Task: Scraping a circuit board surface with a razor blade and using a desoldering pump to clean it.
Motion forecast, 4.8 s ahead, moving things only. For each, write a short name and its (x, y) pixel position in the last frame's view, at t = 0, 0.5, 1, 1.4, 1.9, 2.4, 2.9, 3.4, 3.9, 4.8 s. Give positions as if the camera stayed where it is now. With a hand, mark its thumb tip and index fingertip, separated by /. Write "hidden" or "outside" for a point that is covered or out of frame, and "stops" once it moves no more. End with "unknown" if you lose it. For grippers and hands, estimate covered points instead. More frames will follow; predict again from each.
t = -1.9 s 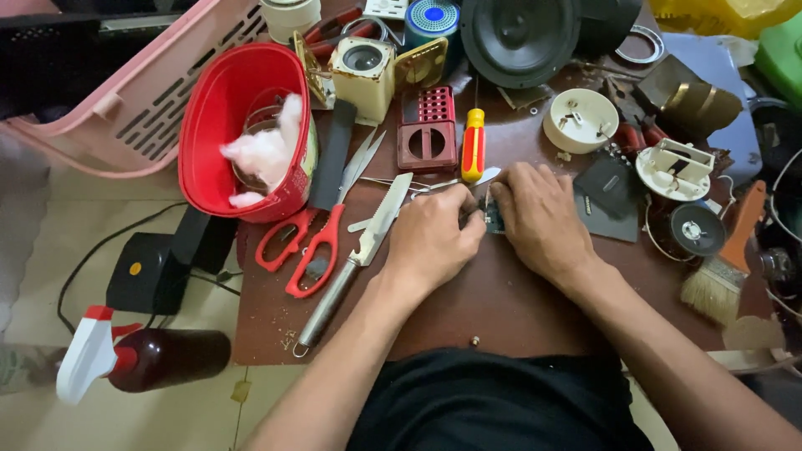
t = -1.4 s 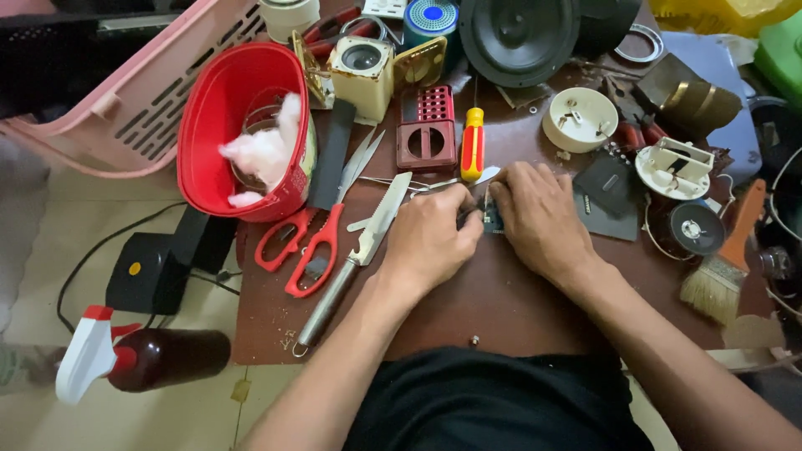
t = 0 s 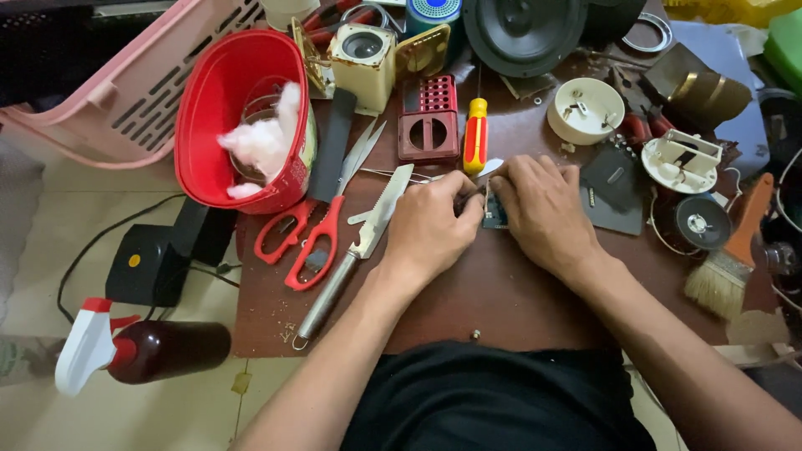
small razor blade: (479, 189) (464, 176) (468, 180) (474, 197) (477, 199) (477, 201) (468, 197) stops
left hand: (480, 198)/(476, 198) (471, 183)/(468, 174) (472, 183)/(474, 183) (465, 201)/(473, 202) (473, 200)/(479, 200) (473, 205)/(474, 209) (468, 201)/(470, 206) (471, 203)/(473, 211) (468, 200)/(470, 205) (475, 204)/(476, 217)
right hand: (493, 183)/(499, 184) (486, 211)/(504, 164) (488, 224)/(523, 173) (498, 226)/(502, 171) (505, 225)/(495, 174) stops

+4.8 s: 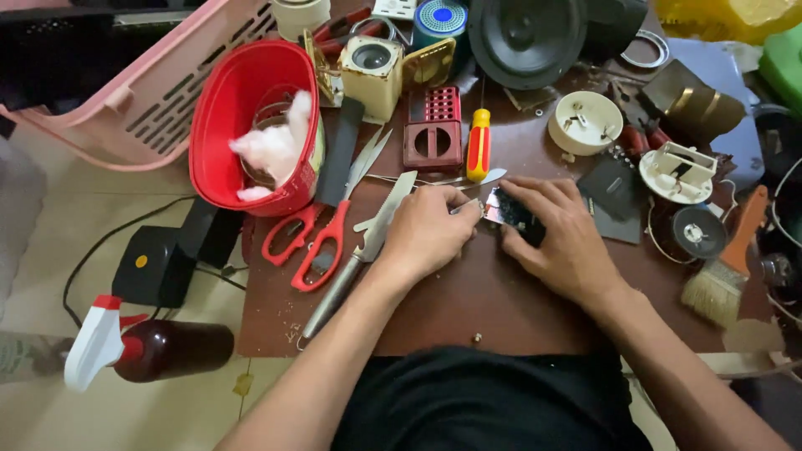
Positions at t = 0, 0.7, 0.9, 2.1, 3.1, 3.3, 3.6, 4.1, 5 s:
left hand: (478, 210)/(478, 223) (474, 207)/(473, 212) (475, 207)/(476, 212) (479, 208)/(479, 219) (478, 207)/(481, 218) (478, 208)/(478, 224) (477, 212)/(478, 223) (476, 209)/(478, 219) (474, 199)/(472, 202)

